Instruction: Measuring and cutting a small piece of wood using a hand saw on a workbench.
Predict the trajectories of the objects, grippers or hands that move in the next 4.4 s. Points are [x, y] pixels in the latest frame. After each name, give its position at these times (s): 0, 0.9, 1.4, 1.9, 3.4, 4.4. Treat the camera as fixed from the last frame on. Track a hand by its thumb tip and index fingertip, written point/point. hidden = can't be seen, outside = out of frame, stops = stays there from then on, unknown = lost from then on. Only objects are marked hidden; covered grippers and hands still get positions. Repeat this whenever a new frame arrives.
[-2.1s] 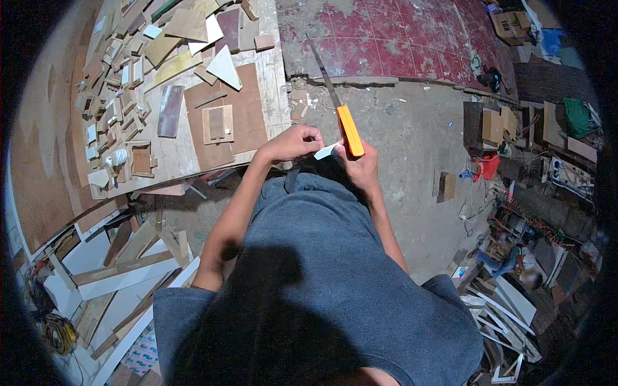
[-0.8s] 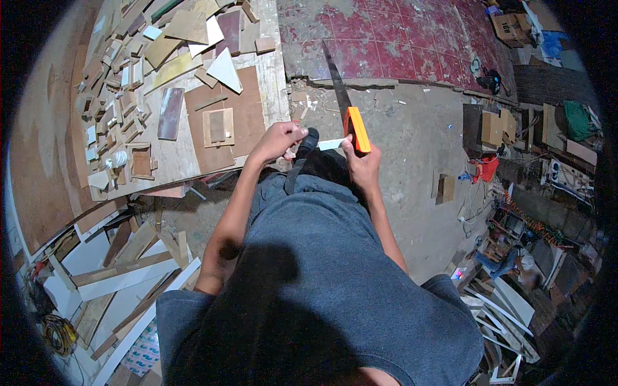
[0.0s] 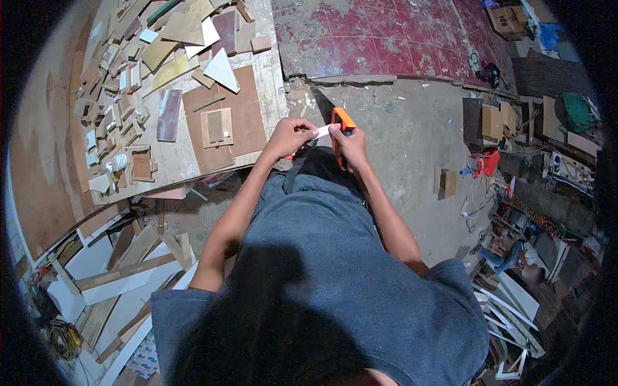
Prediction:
hand saw with orange handle: [331, 114] [300, 120] [295, 120] [294, 120] [296, 116] [305, 113]
white wood strip: [323, 131] [285, 129] [282, 131] [286, 129] [282, 108] [286, 105]
left hand: [313, 132]/[314, 132] [284, 128]/[279, 123] [284, 129]/[277, 126] [278, 117]/[270, 111] [279, 104]/[278, 99] [281, 104]/[280, 98]
right hand: [331, 127]/[333, 134] [296, 129]/[300, 133] [291, 129]/[294, 130] [289, 131]/[293, 132] [292, 130]/[294, 132] [300, 127]/[302, 130]

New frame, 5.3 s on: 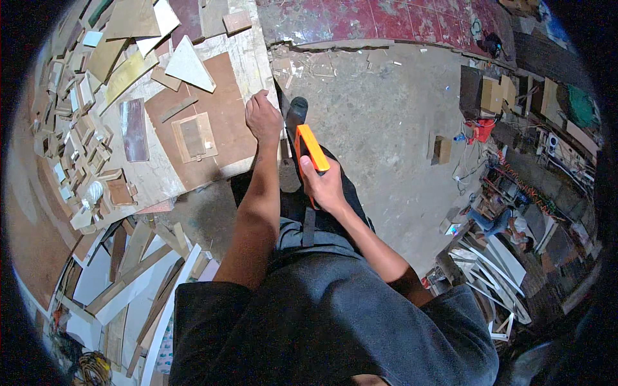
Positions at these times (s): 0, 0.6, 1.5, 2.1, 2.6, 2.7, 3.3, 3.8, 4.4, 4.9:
hand saw with orange handle: [293, 130] [289, 129] [283, 129] [282, 120] [291, 122] [291, 123] [286, 120] [291, 117] [291, 116] [292, 122]
right hand: [303, 158]/[304, 171] [292, 159]/[298, 176] [280, 167]/[286, 178] [278, 149]/[287, 168] [294, 152]/[299, 172] [293, 154]/[299, 173] [285, 148]/[294, 167] [287, 145]/[298, 158] [291, 143]/[300, 157] [287, 154]/[297, 169]

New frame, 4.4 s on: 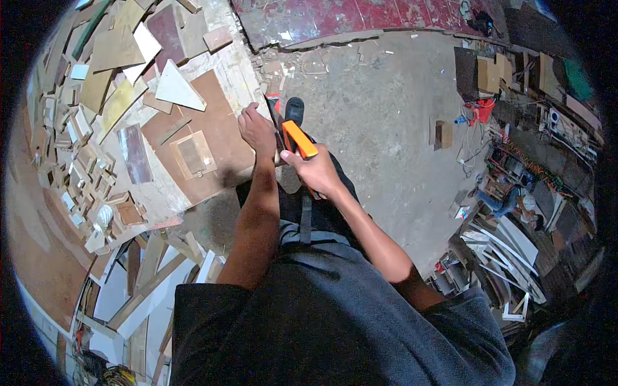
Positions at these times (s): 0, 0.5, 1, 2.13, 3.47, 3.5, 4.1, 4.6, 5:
hand saw with orange handle: [282, 126] [284, 132] [279, 136] [281, 118] [290, 141] [289, 141] [287, 138] [284, 130] [283, 135]
right hand: [285, 153]/[296, 165] [283, 163]/[294, 176] [280, 164]/[292, 179] [283, 140]/[290, 146] [293, 171]/[296, 181] [293, 169]/[296, 180] [289, 166]/[293, 175] [284, 153]/[289, 158] [285, 159]/[287, 167]

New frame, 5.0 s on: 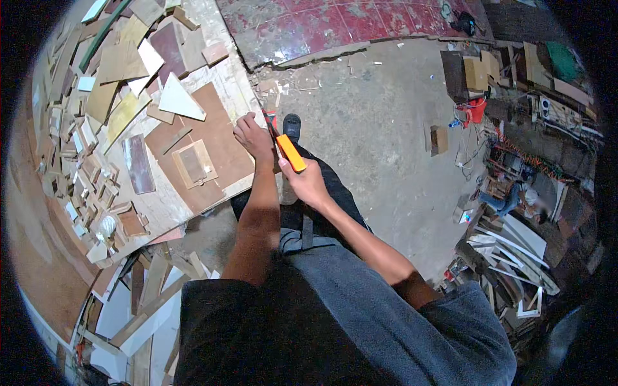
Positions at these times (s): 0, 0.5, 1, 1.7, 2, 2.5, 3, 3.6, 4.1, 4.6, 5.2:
hand saw with orange handle: [278, 138] [273, 140] [277, 134] [281, 141] [289, 144] [301, 157] [307, 120] [244, 124] [251, 111] [212, 140] [212, 140]
white wood strip: [261, 121] [262, 120] [260, 122] [270, 141] [275, 150] [253, 170] [206, 216] [157, 263] [147, 279] [154, 292] [161, 303]
left hand: [255, 126]/[253, 115] [259, 127]/[255, 115] [258, 127]/[254, 116] [268, 140]/[266, 133] [278, 149]/[275, 142] [285, 146]/[286, 145] [215, 215]/[215, 204] [165, 258]/[166, 248] [154, 271]/[156, 262] [159, 282]/[163, 274] [168, 293]/[168, 287]
right hand: [281, 161]/[284, 170] [280, 163]/[285, 175] [282, 152]/[286, 162] [290, 165]/[296, 176] [302, 174]/[308, 181] [321, 201]/[328, 200] [309, 185]/[313, 184] [269, 190]/[269, 183] [281, 177]/[276, 168] [207, 209]/[208, 204] [175, 284]/[173, 275]

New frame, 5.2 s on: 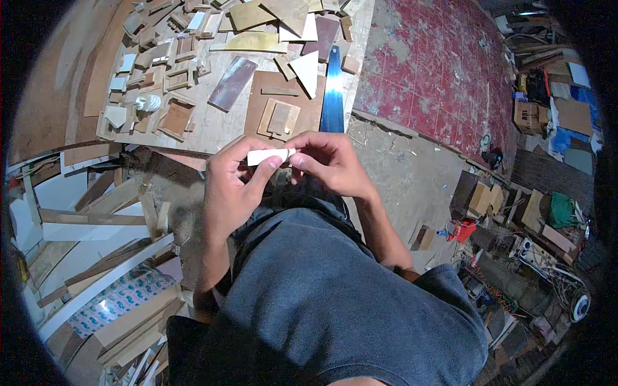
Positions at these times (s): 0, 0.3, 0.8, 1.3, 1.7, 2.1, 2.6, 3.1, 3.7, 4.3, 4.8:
white wood strip: [269, 156] [269, 157] [272, 154] [281, 159] [285, 159] [290, 156] [269, 127] [328, 98] [331, 102] stops
tiny pale wood block: hidden hidden hidden hidden hidden [320, 155] [360, 148] [363, 161] [339, 167] [330, 171] [318, 174]
left hand: [276, 157]/[274, 155] [279, 158]/[276, 156] [282, 156]/[281, 150] [291, 160]/[293, 153] [298, 164]/[299, 156] [304, 161]/[307, 154] [278, 124]/[284, 123] [342, 104]/[337, 97] [338, 163]/[344, 159] [321, 168]/[326, 164] [309, 174]/[312, 168]
right hand: [291, 156]/[285, 152] [293, 155]/[289, 155] [297, 148]/[292, 151] [305, 146]/[297, 161] [311, 159]/[305, 164] [325, 154]/[316, 160] [365, 151]/[357, 153] [364, 165]/[362, 164] [348, 169]/[341, 169] [338, 183]/[332, 170] [324, 179]/[321, 172]

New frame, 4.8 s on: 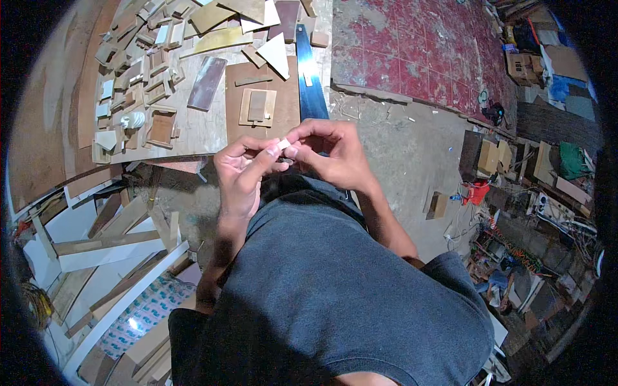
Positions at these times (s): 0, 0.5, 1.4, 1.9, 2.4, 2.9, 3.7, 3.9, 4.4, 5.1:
tiny pale wood block: [284, 145] [284, 148] [286, 156] [283, 150] [281, 142] [273, 144] [256, 126] [262, 120] stops
left hand: [273, 146]/[276, 139] [277, 155]/[278, 145] [282, 161]/[286, 155] [274, 150]/[285, 150] [275, 142]/[283, 147] [272, 150]/[268, 142] [257, 126]/[256, 125] [261, 121]/[260, 119] stops
right hand: [290, 148]/[288, 142] [293, 148]/[294, 147] [297, 146]/[302, 151] [311, 126]/[306, 117] [291, 141]/[292, 130] [296, 119]/[296, 117] [291, 139]/[295, 140] [304, 140]/[308, 143] [307, 146]/[311, 148] [307, 147]/[311, 151]

